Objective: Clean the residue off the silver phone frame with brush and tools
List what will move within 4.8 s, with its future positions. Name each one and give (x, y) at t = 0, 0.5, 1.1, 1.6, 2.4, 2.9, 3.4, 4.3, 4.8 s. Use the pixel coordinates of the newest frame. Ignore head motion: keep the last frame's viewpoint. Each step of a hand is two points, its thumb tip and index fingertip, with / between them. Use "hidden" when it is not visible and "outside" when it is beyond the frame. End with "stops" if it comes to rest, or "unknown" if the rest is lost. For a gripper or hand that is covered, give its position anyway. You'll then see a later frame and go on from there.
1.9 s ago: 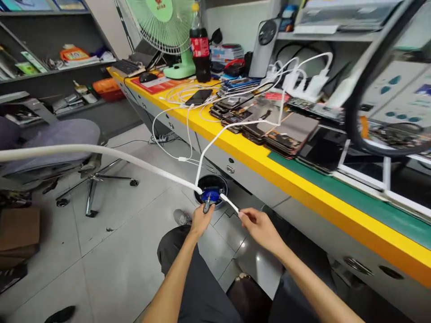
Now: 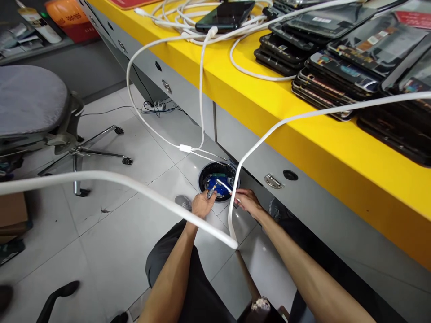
white toothbrush: (231, 191) (230, 190) (229, 190) (230, 192) (236, 196) (235, 200) (235, 201) (239, 196) (238, 198)
left hand: (214, 196)/(210, 194) (214, 195)/(210, 193) (214, 192)/(211, 191) (213, 192)/(210, 190) (215, 194)/(212, 191) (217, 193)/(214, 190) (217, 193)/(215, 190) (220, 194)/(217, 190) (221, 196)/(219, 193)
right hand: (231, 193)/(232, 192) (230, 193)/(230, 193) (232, 194)/(232, 194) (232, 194)/(232, 195) (238, 201)/(237, 201) (239, 203)/(238, 202) (239, 204)/(238, 203) (241, 200)/(241, 200) (241, 201)/(241, 200)

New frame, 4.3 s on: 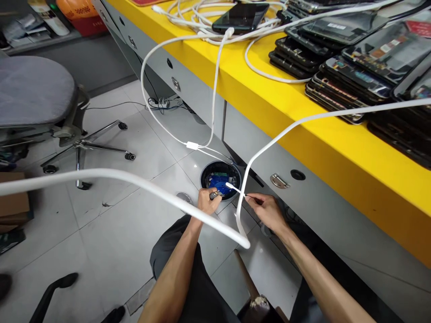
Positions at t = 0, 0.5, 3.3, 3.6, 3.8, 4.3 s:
white toothbrush: (243, 194) (242, 196) hidden (319, 288) (309, 297) (315, 300)

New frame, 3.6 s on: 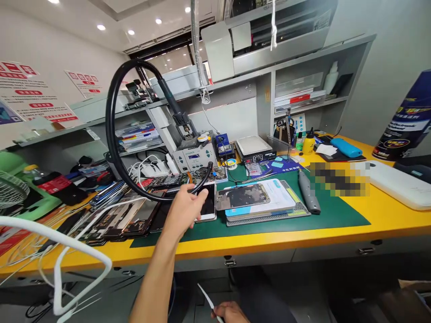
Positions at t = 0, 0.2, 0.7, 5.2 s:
silver phone frame: (244, 196) (245, 195) (199, 255) outside
white toothbrush: (211, 303) (215, 319) (217, 316) (162, 300)
left hand: (207, 188)/(202, 188) (223, 198)/(220, 198) (177, 252)/(182, 247) outside
right hand: (211, 303)/(212, 306) (208, 308)/(208, 315) (210, 308)/(209, 317) (162, 296)/(166, 293)

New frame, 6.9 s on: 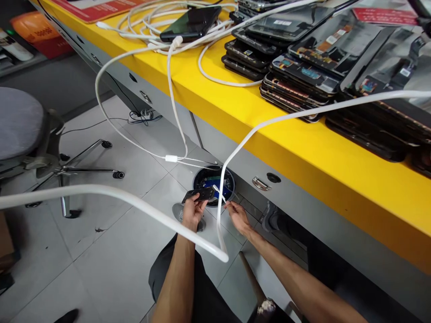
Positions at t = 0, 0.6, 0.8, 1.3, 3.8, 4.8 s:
silver phone frame: (199, 195) (199, 194) (199, 194) (201, 194) (198, 193) (192, 208)
white toothbrush: (225, 200) (226, 202) (227, 201) (225, 197) (240, 209) (233, 222)
left hand: (193, 190)/(197, 190) (191, 188)/(194, 188) (192, 188)/(195, 188) (196, 189)/(199, 189) (199, 190)/(200, 189) (190, 202)/(192, 200)
right hand: (225, 203)/(225, 203) (226, 206)/(226, 205) (227, 205)/(227, 205) (225, 203)/(226, 202) (236, 211)/(235, 213) (244, 216)/(246, 217)

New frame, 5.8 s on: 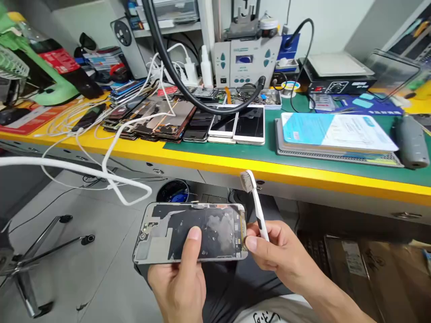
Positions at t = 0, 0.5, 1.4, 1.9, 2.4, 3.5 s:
silver phone frame: (190, 233) (218, 230) (328, 63) (313, 76) (319, 76) (365, 53)
white toothbrush: (258, 208) (291, 214) outside outside outside outside
left hand: (201, 229)/(181, 215) (224, 224)/(200, 203) (338, 49)/(328, 57) (321, 67)/(314, 68) (326, 70)/(327, 66) (281, 178)/(302, 176)
right hand: (246, 240)/(251, 250) (282, 247)/(281, 257) outside outside (428, 33)/(429, 42) (376, 75)/(389, 64)

